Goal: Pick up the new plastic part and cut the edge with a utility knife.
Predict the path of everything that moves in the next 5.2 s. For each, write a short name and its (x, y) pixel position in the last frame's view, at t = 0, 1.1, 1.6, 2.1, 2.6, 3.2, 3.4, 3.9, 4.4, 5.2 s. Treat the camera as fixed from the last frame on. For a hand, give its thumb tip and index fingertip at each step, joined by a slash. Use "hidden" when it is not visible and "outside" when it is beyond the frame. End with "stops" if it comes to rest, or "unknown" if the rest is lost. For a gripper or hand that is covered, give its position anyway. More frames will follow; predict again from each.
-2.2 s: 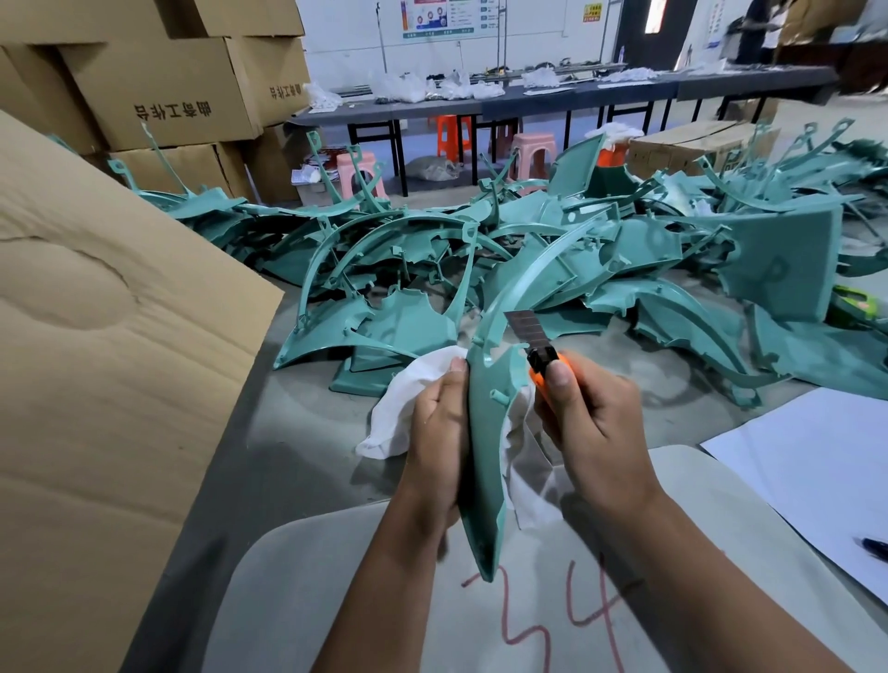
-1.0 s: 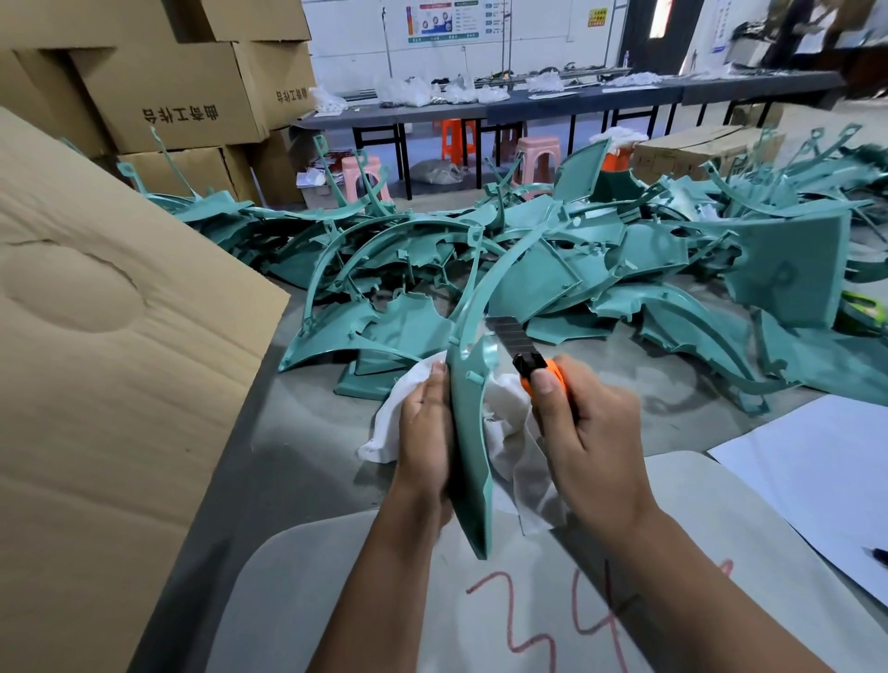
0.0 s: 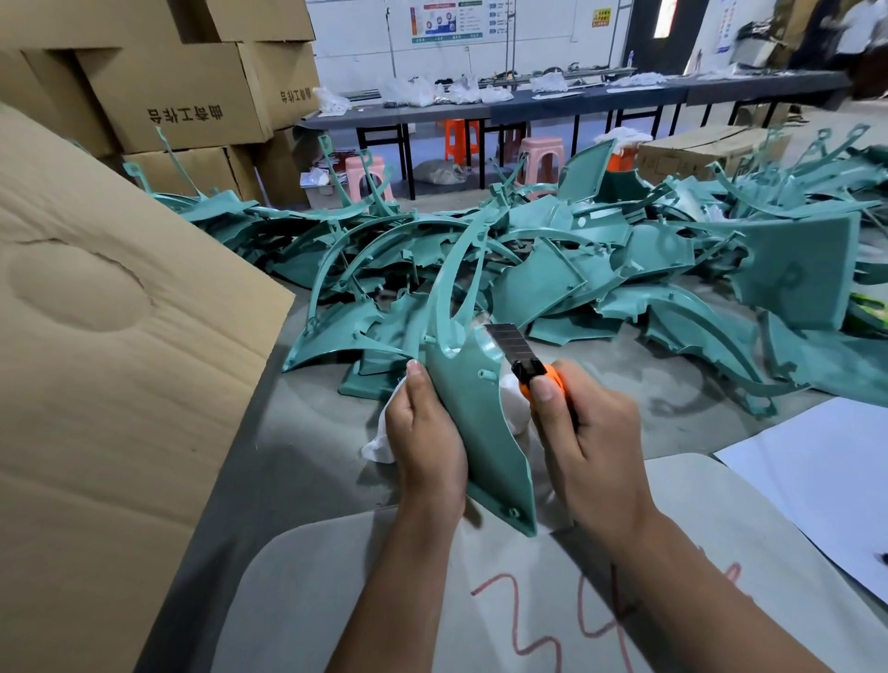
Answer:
green plastic part: (476, 411) (449, 392) (455, 398) (471, 403) (468, 404) (457, 401) (432, 396) (437, 395) (439, 397) (420, 391)
orange utility knife: (538, 382) (543, 385) (543, 383) (555, 377) (546, 380) (544, 393) (537, 408) (536, 412) (569, 401) (528, 395)
left hand: (410, 362)/(451, 372) (363, 365)/(400, 371) (379, 358)/(407, 368) (401, 364)/(433, 386) (397, 364)/(430, 386) (391, 367)/(419, 382) (373, 368)/(400, 378) (380, 355)/(413, 369) (379, 358)/(408, 378) (341, 353)/(378, 382)
right hand: (544, 371)/(546, 417) (545, 373)/(552, 424) (528, 375)/(554, 414) (539, 371)/(568, 406) (529, 376)/(561, 413) (524, 386)/(553, 416) (513, 401)/(542, 430) (508, 398)/(540, 437) (551, 380)/(585, 426) (510, 395)/(536, 424)

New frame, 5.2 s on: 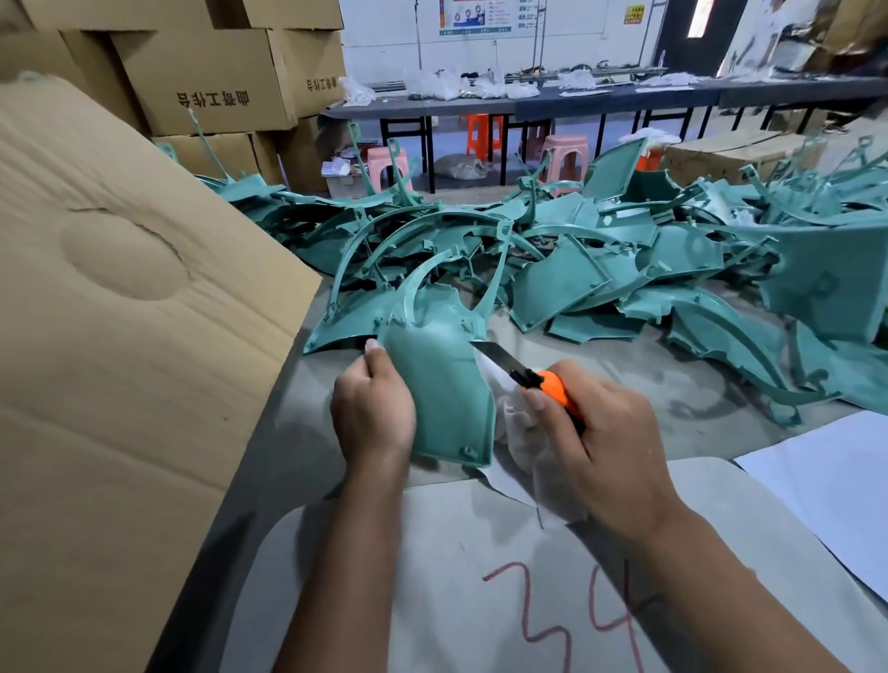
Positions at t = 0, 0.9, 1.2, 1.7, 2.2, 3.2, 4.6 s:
green plastic part: (440, 379) (420, 363) (421, 357) (499, 305) (476, 298) (498, 314) (496, 321)
orange utility knife: (551, 387) (548, 427) (541, 417) (611, 382) (554, 402) (616, 364) (674, 344)
left hand: (365, 337)/(399, 368) (366, 345)/(398, 361) (380, 344)/(401, 353) (438, 321)/(445, 315) (453, 320)/(431, 302) (464, 336)/(454, 313) (447, 342)/(448, 319)
right hand: (533, 386)/(557, 417) (518, 417)/(559, 449) (514, 410)/(555, 439) (575, 362)/(583, 391) (529, 399)/(552, 427) (593, 353)/(603, 397) (686, 330)/(657, 377)

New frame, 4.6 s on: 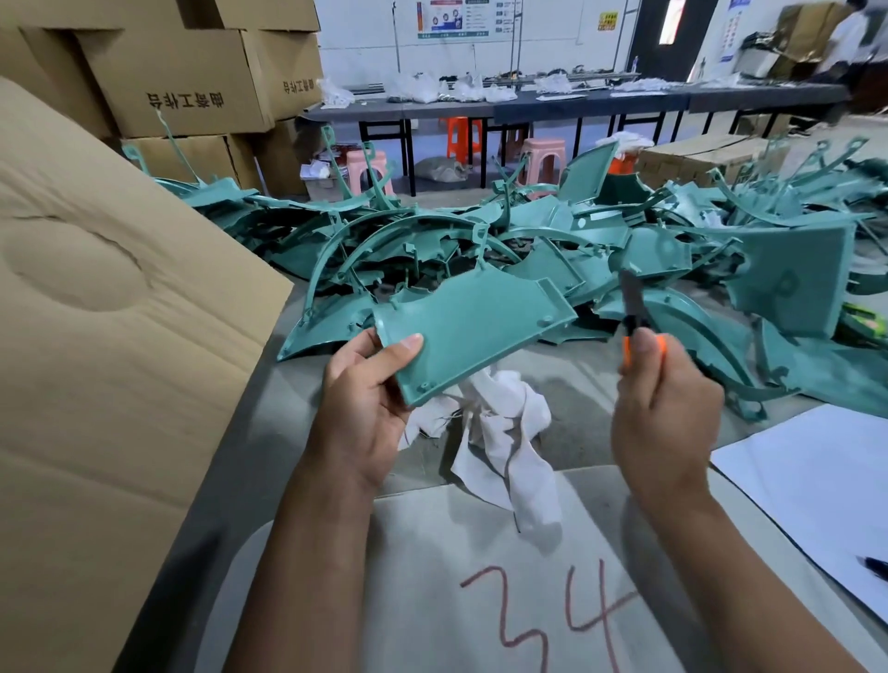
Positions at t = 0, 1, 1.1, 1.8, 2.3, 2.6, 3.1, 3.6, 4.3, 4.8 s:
green plastic part: (469, 325) (462, 321) (466, 322) (468, 317) (489, 329) (475, 316) (510, 339) (545, 384) (545, 387) (486, 383)
orange utility knife: (642, 344) (639, 350) (625, 384) (625, 376) (631, 375) (607, 385) (608, 384) (630, 382) (617, 386) (604, 364)
left hand: (420, 347)/(421, 323) (417, 348)/(407, 319) (427, 351)/(413, 320) (444, 350)/(420, 302) (469, 369)/(453, 320) (473, 361)/(460, 324) (544, 400)/(536, 345) (500, 377)/(516, 388) (542, 357)/(537, 359) (447, 359)/(482, 304)
right hand: (652, 330)/(628, 377) (647, 328)/(630, 381) (621, 324)/(593, 362) (574, 353)/(581, 390) (580, 354)/(589, 375) (562, 354)/(561, 357) (571, 360)/(572, 368) (582, 349)/(585, 367) (574, 354)/(587, 378) (590, 343)/(585, 377)

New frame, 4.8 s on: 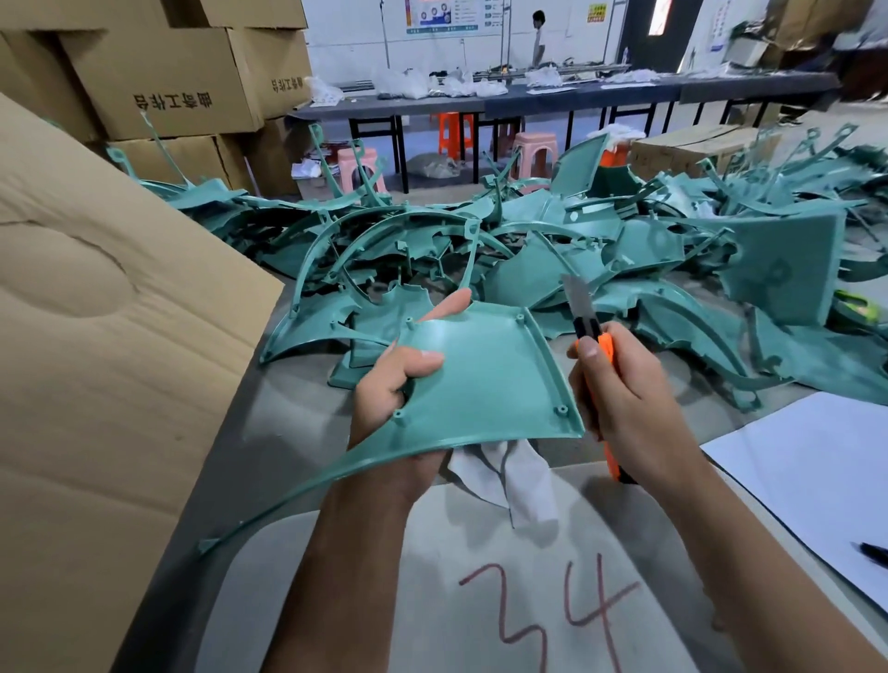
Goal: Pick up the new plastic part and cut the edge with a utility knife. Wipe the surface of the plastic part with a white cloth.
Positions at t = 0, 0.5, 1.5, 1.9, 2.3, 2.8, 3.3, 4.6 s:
green plastic part: (480, 380) (460, 359) (472, 342) (449, 345) (476, 342) (428, 338) (407, 340) (349, 351)
orange utility knife: (598, 358) (571, 364) (570, 352) (530, 388) (581, 357) (521, 386) (488, 465) (463, 507)
left hand: (440, 358)/(474, 300) (414, 349)/(432, 299) (451, 330)/(422, 318) (424, 341)/(394, 340) (451, 334)/(428, 332) (398, 330)/(378, 341) (377, 339)/(355, 345) (316, 361)/(284, 371)
right hand: (583, 337)/(579, 371) (552, 363)/(544, 361) (558, 350)/(564, 378) (507, 388)/(508, 407) (568, 348)/(577, 390) (503, 383)/(525, 418) (451, 458)/(490, 480) (416, 508)/(487, 508)

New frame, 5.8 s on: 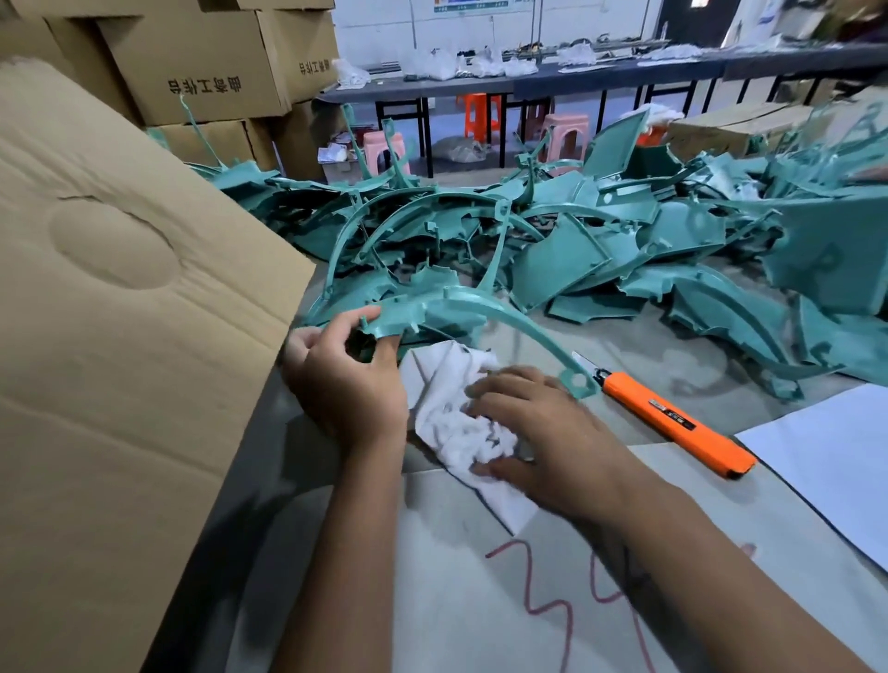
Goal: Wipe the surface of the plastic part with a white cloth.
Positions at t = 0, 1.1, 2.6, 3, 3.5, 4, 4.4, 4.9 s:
green plastic part: (416, 311) (475, 357) (530, 398) (557, 368) (560, 363) (478, 388) (452, 389) (451, 341)
white cloth: (458, 416) (562, 393) (609, 340) (631, 347) (649, 330) (563, 323) (577, 367) (643, 299)
left hand: (390, 330)/(375, 308) (424, 323)/(423, 331) (542, 373)/(516, 298) (539, 386)/(545, 350) (536, 375)/(537, 361) (476, 342)/(453, 328) (412, 318)/(397, 370) (384, 306)/(411, 351)
right hand: (479, 471)/(464, 414) (551, 353)/(542, 323) (617, 321)/(597, 351) (643, 318)/(620, 357) (670, 306)/(691, 368) (580, 334)/(581, 308) (572, 363)/(578, 380) (662, 304)/(622, 297)

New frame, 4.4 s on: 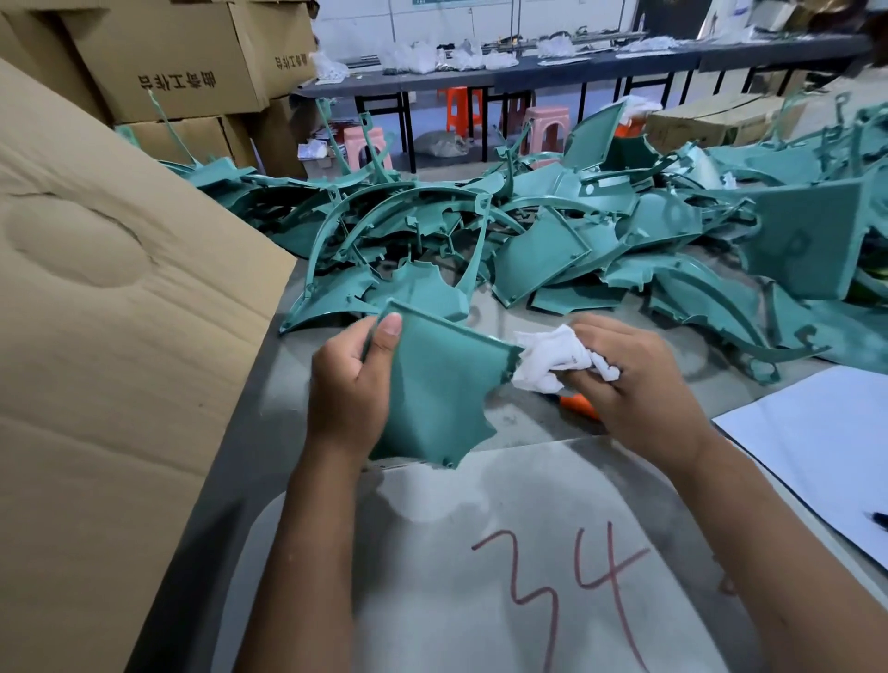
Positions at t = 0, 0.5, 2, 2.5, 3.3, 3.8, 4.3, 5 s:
green plastic part: (434, 384) (434, 336) (434, 353) (491, 361) (487, 369) (468, 338) (459, 327) (457, 318)
white cloth: (558, 358) (621, 288) (659, 286) (573, 323) (553, 374) (581, 337) (549, 323) (529, 332)
left hand: (393, 314)/(379, 366) (364, 302)/(394, 347) (388, 331)/(416, 367) (415, 314)/(432, 372) (437, 303)/(430, 365) (392, 309)/(418, 364) (388, 331)/(431, 353) (411, 336)/(438, 348)
right hand: (552, 354)/(559, 371) (640, 294)/(600, 288) (640, 287)/(628, 283) (561, 313)/(519, 335) (525, 383)/(555, 389) (539, 361)/(534, 352) (542, 321)/(516, 356) (514, 345)/(505, 375)

